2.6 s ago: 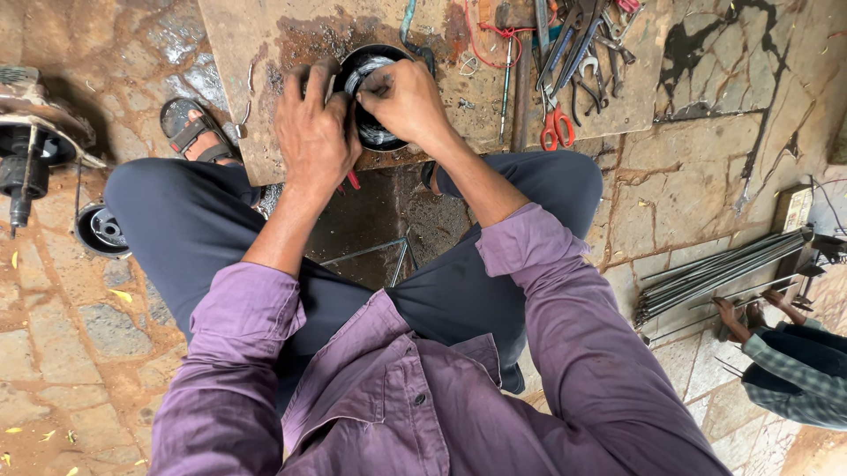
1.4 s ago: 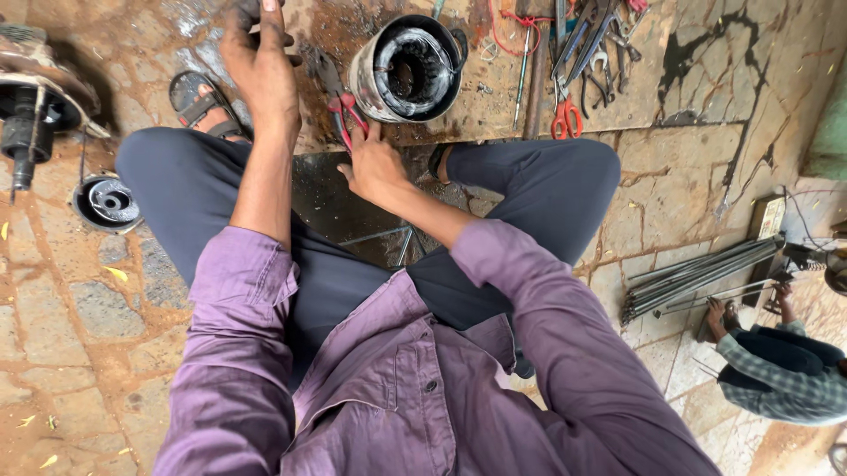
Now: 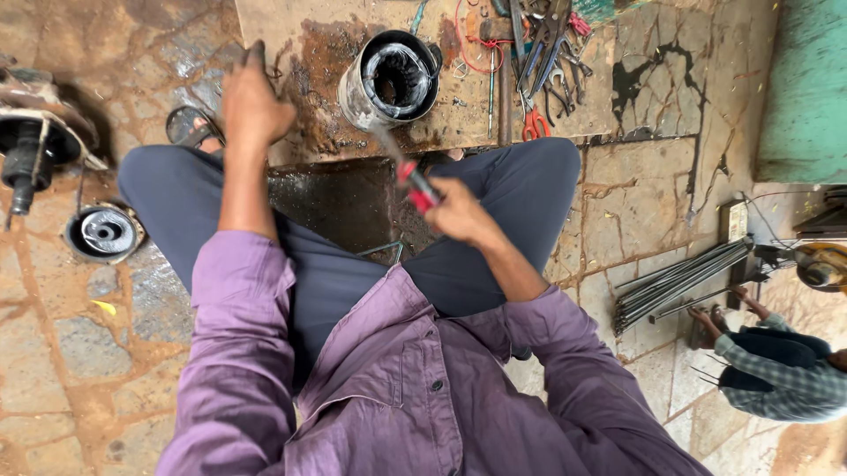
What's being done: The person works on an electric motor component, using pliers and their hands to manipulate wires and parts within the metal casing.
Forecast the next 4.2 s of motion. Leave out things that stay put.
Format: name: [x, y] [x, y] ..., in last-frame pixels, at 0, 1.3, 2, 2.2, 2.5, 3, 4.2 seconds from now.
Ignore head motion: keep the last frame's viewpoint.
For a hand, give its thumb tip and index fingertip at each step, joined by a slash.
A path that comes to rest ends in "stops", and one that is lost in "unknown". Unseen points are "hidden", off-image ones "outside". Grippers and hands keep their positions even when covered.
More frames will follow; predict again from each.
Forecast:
red-handled pliers: [408, 172] [409, 108] [408, 108] [404, 115] [409, 116] [432, 91] [410, 49]
left hand: [292, 98]/[275, 48] [361, 87]/[350, 54] [361, 86]/[354, 56] [363, 87]/[355, 54] [363, 90]/[356, 58] [362, 90]/[354, 54] [366, 96]/[361, 92]
right hand: [430, 214]/[411, 193] [434, 151]/[432, 147] [437, 150]/[428, 143] [435, 152]/[423, 146] [440, 165]/[431, 155] [480, 120]/[454, 89] [450, 43]/[442, 31]

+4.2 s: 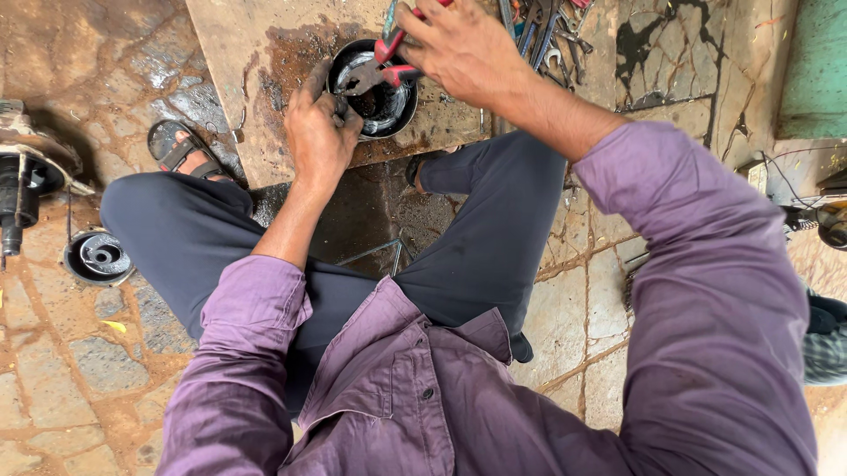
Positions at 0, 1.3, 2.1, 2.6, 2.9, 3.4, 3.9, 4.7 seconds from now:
red-handled pliers: [384, 69] [385, 75] [409, 96] [404, 113] [400, 110] [400, 100] [424, 96] [460, 86]
left hand: [344, 118]/[339, 114] [348, 119]/[342, 112] [348, 119]/[342, 114] [338, 101]/[337, 100] [321, 96]/[326, 90] [327, 93]/[328, 93] [329, 92]/[327, 91] [305, 76]/[301, 75]
right hand: [427, 57]/[417, 45] [431, 61]/[421, 49] [459, 116]/[451, 107] [442, 138]/[449, 131] [440, 129]/[445, 121] [445, 112]/[439, 86] [473, 108]/[472, 101] [460, 113]/[457, 105]

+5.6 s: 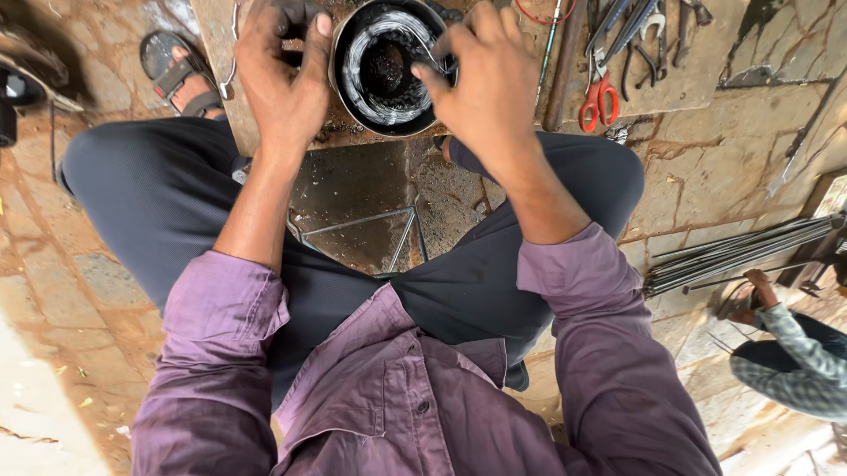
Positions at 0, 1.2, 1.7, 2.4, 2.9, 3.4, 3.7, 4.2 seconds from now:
cylindrical metal motor casing: [392, 69] [387, 83] stops
left hand: [322, 18]/[314, 25] [313, 31]/[310, 37] [317, 50]/[306, 52] [303, 50]/[298, 59] unknown
right hand: [417, 65]/[445, 54] [405, 119]/[408, 97] [398, 136]/[393, 122] [378, 133]/[389, 123] [387, 139]/[403, 128] unknown

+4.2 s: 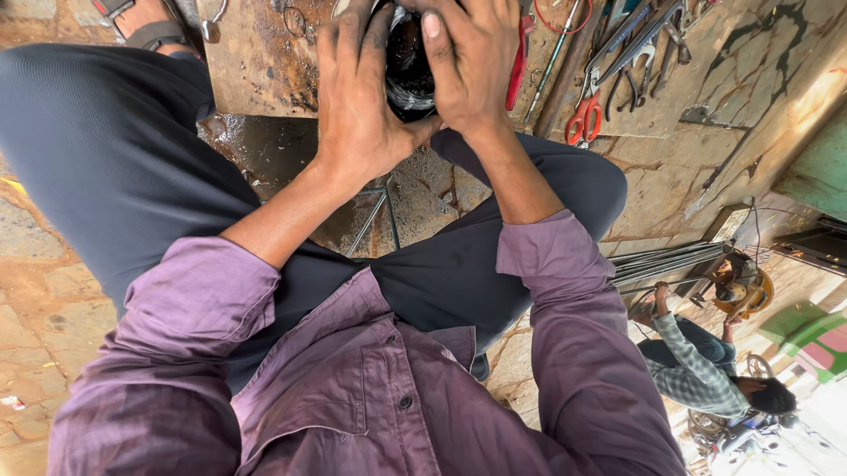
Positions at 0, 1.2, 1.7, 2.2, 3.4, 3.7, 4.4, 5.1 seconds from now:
cylindrical metal motor casing: [412, 58] [403, 41] [410, 32] [408, 42] [393, 36] [399, 31] [409, 29] [409, 15]
left hand: [429, 116]/[385, 7] [359, 33]/outside [361, 38]/outside [357, 36]/outside [399, 100]/[373, 15] [408, 116]/[387, 23] [420, 86]/[387, 10] [396, 75]/[400, 37]
right hand: [433, 27]/[410, 3] [364, 112]/outside [381, 94]/[386, 5] [380, 93]/[388, 14] [407, 67]/[393, 5] [421, 72]/[402, 19] [467, 30]/outside [448, 23]/outside

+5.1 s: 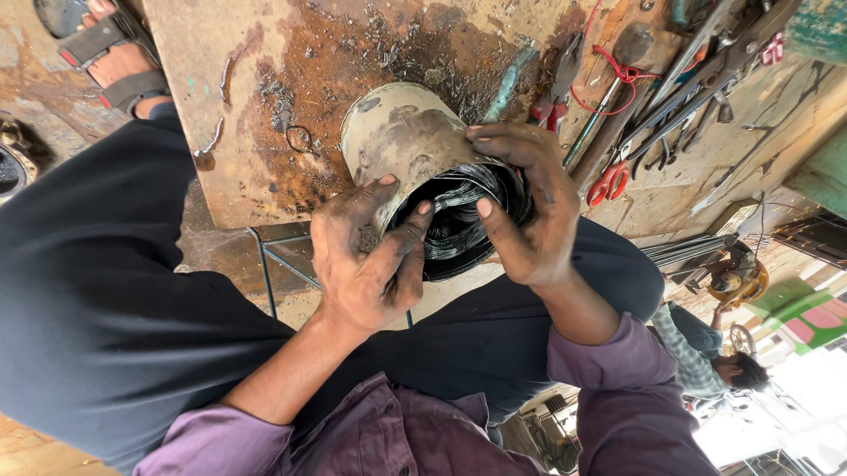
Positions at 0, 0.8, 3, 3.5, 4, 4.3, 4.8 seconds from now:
cylindrical metal motor casing: [434, 182] [444, 212] [440, 253] [448, 221] [446, 216] [440, 218] [462, 269]
red-handled pliers: [556, 99] [556, 99] [533, 151] [549, 145] stops
left hand: [415, 231]/[423, 211] [404, 197]/[387, 139] [413, 160]/[393, 151] [425, 121]/[416, 99] [396, 110]/[421, 111] [386, 104]/[386, 79] [170, 241]/[220, 204]
right hand: [478, 202]/[488, 146] [453, 191]/[468, 144] [551, 208]/[550, 187] [465, 230]/[477, 240] [457, 226]/[471, 225] [448, 222]/[484, 208] [743, 199]/[736, 194]

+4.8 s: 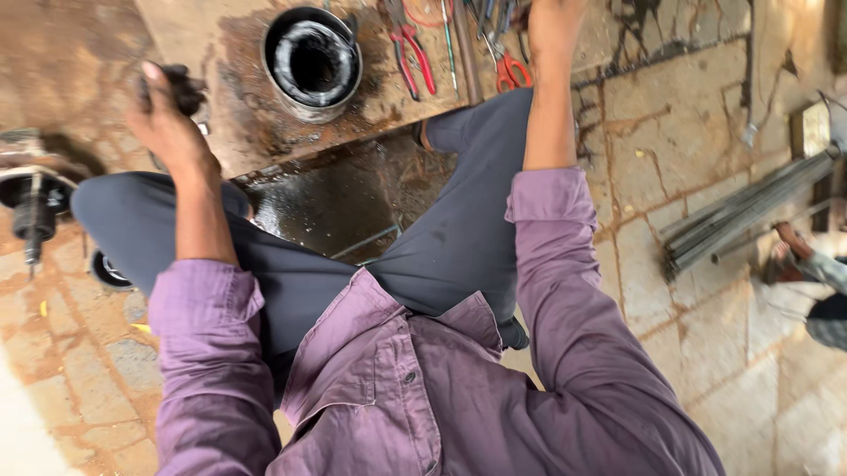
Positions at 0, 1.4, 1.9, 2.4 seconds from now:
left hand: [144, 63]/[177, 73] [326, 145]/[312, 141] [314, 160]/[311, 154] [338, 157]/[328, 156]

